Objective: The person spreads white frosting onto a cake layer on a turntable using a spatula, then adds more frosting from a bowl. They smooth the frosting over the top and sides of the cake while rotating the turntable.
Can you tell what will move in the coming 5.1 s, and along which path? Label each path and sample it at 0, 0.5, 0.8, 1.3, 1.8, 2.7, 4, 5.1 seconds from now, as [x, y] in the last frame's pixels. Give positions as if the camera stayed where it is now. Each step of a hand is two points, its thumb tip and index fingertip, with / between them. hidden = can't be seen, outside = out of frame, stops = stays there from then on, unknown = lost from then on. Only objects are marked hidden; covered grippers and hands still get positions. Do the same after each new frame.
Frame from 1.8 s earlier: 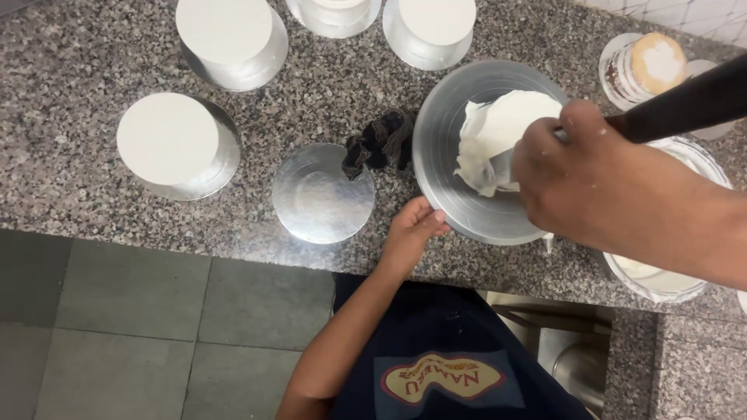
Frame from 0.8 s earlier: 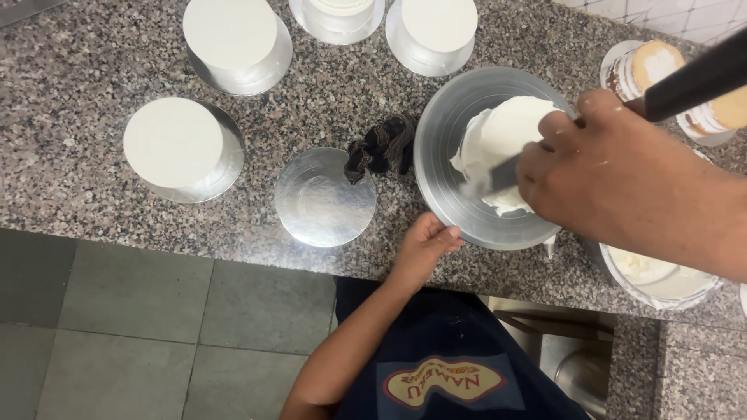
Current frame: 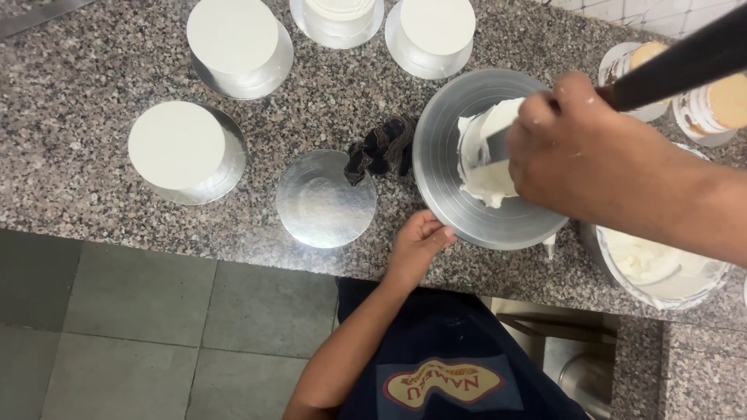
metal spatula with black handle: [572, 110] [566, 122] [571, 115] [573, 125] [584, 128] [677, 278] [571, 128] [583, 97]
left hand: [448, 226]/[448, 215] [442, 221]/[443, 210] [444, 222]/[445, 209] [444, 220]/[444, 209] [441, 222]/[441, 214] [431, 220]/[428, 213] [438, 209]/[443, 204] [451, 216]/[452, 213]
right hand: [575, 163]/[575, 156] [585, 172]/[578, 167] [588, 171]/[581, 164] [582, 166]/[587, 159] [577, 185]/[565, 172] [683, 275]/[679, 271] [570, 167]/[571, 159] [591, 155]/[585, 143]

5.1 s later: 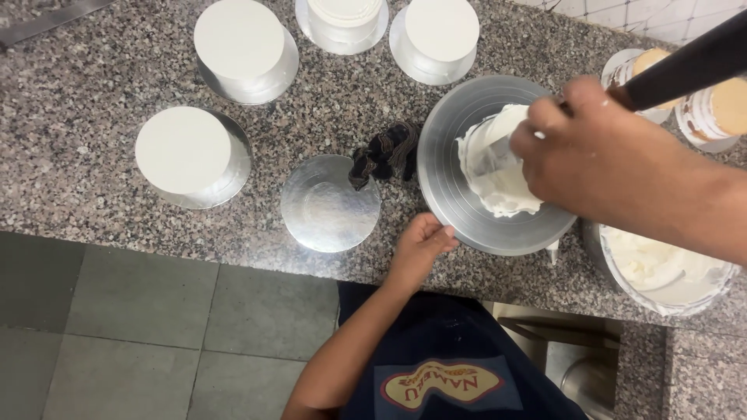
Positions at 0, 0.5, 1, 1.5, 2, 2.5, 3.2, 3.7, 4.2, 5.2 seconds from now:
metal spatula with black handle: [578, 114] [576, 133] [578, 148] [576, 119] [568, 132] [572, 149] [569, 129] [572, 160] [575, 167] [570, 166]
right hand: [586, 170]/[581, 159] [591, 175]/[580, 165] [578, 178]/[582, 170] [572, 167]/[577, 160] [572, 174]/[577, 169] [577, 184]/[576, 178] [560, 179]/[567, 172] [576, 194]/[578, 186] [570, 189]/[579, 181] [575, 200]/[580, 187]

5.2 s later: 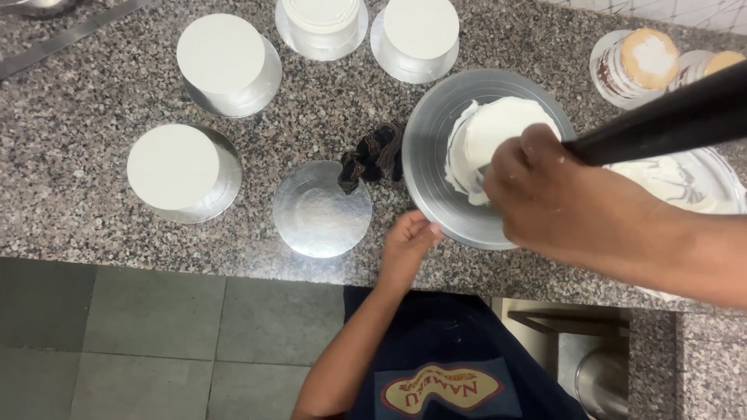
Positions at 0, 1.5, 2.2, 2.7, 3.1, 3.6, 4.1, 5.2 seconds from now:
metal spatula with black handle: [556, 156] [564, 168] [570, 164] [577, 166] [578, 169] [604, 197] [609, 306] [538, 297]
round metal cake turntable: [491, 159] [490, 161] [489, 158] [491, 159] [488, 161] [481, 163] [460, 169] [443, 166]
white frosted cake: [503, 148] [504, 150] [503, 149] [504, 149] [501, 152] [495, 153] [465, 162] [440, 161]
left hand: [438, 225]/[439, 216] [426, 212]/[415, 195] [450, 214]/[436, 188] [429, 204]/[422, 189] [420, 202]/[408, 172] [364, 161]/[370, 152] [384, 113]/[394, 115] [366, 224]/[367, 215]
right hand: [565, 191]/[568, 177] [573, 201]/[579, 188] [573, 206]/[579, 189] [584, 206]/[589, 193] [575, 211]/[587, 195] [603, 232]/[615, 215] [590, 333]/[617, 307] [542, 307]/[548, 276]

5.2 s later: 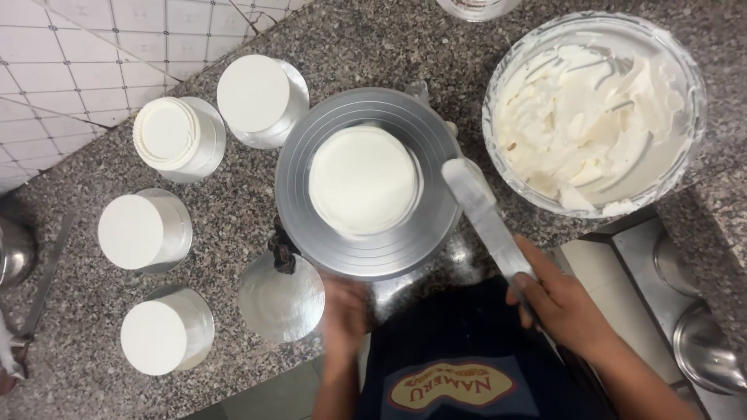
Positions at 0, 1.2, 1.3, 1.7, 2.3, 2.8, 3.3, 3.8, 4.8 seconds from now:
metal spatula with black handle: [514, 266] [489, 262] [490, 262] [496, 267] [547, 260] [539, 306] [468, 248] [465, 255] [470, 265]
round metal cake turntable: [370, 183] [373, 196] [374, 195] [379, 195] [367, 196] [345, 178] [355, 179] [361, 181] [360, 175]
white frosted cake: [364, 181] [365, 193] [366, 191] [370, 194] [356, 195] [334, 172] [343, 171] [350, 174] [352, 168]
left hand: [328, 286]/[332, 270] [369, 303]/[360, 280] [341, 293]/[324, 274] [388, 314]/[389, 304] [264, 237]/[291, 219] [258, 201]/[269, 191] [346, 296]/[358, 298] [344, 273]/[331, 263] [400, 305]/[391, 264]
right hand: [517, 278]/[519, 234] [490, 275]/[488, 233] [491, 276]/[490, 233] [498, 282]/[495, 240] [559, 293]/[565, 251] [545, 343]/[545, 295] [484, 274]/[464, 240] [479, 282]/[464, 246] [497, 305]/[481, 267]

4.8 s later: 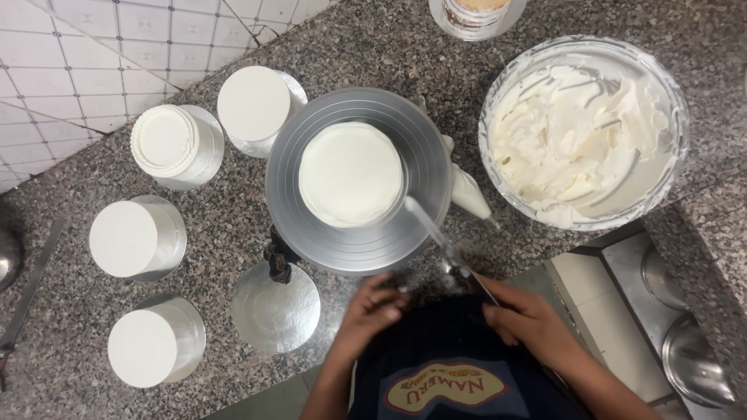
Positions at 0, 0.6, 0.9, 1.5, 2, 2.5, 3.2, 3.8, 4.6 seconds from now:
metal spatula with black handle: [465, 272] [601, 326] [708, 297] [647, 320] [473, 233] [460, 246] [498, 228] [475, 242] [468, 247]
round metal cake turntable: [358, 181] [365, 177] [365, 182] [367, 204] [362, 214] [363, 207] [366, 203] [360, 202] [379, 202]
white frosted cake: [351, 174] [355, 173] [356, 176] [368, 194] [366, 205] [366, 198] [369, 197] [364, 195] [380, 196]
left hand: [394, 310]/[386, 270] [294, 244]/[306, 238] [305, 248]/[310, 245] [313, 264]/[328, 261] [350, 292]/[358, 283] [375, 301]/[382, 293] [355, 294]/[364, 289] [351, 294]/[358, 288] [411, 329]/[405, 310]
right hand: [490, 312]/[475, 275] [611, 371]/[612, 328] [732, 304]/[729, 270] [663, 306]/[637, 297] [503, 267]/[487, 224] [484, 275]/[472, 234] [501, 266]/[491, 228] [494, 273]/[486, 233] [485, 289]/[473, 242]

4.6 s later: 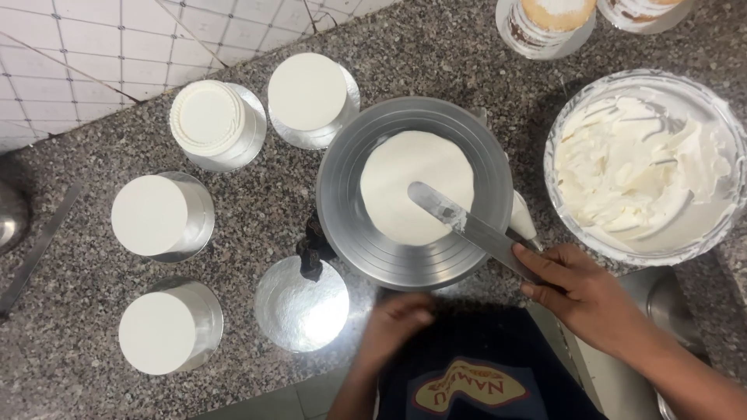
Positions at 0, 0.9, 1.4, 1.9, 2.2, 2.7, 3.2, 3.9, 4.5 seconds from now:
metal spatula with black handle: [507, 251] [474, 272] [602, 308] [591, 329] [647, 285] [583, 255] [369, 318] [541, 192] [385, 241]
round metal cake turntable: [414, 192] [414, 190] [420, 182] [422, 181] [422, 177] [415, 188] [415, 188] [421, 197] [428, 196]
white frosted cake: [417, 187] [416, 182] [419, 178] [420, 172] [420, 168] [416, 179] [416, 179] [424, 189] [438, 179]
dark crumpled cloth: [313, 247] [313, 247] [313, 247] [293, 248] [281, 248] [261, 249] [292, 307] [344, 277] [344, 277]
left hand: [420, 324]/[414, 304] [414, 302]/[416, 299] [330, 239]/[340, 231] [338, 225]/[325, 205] [366, 219]/[346, 184] [247, 257]/[249, 229] [285, 285]/[289, 281] [377, 260]/[377, 253] [393, 263]/[396, 248]
right hand: [520, 295]/[511, 246] [509, 313]/[496, 267] [611, 314]/[602, 311] [575, 362]/[598, 335] [644, 310]/[620, 309] [562, 308]/[545, 288] [414, 331]/[409, 321] [610, 257]/[580, 211] [404, 286]/[402, 277]

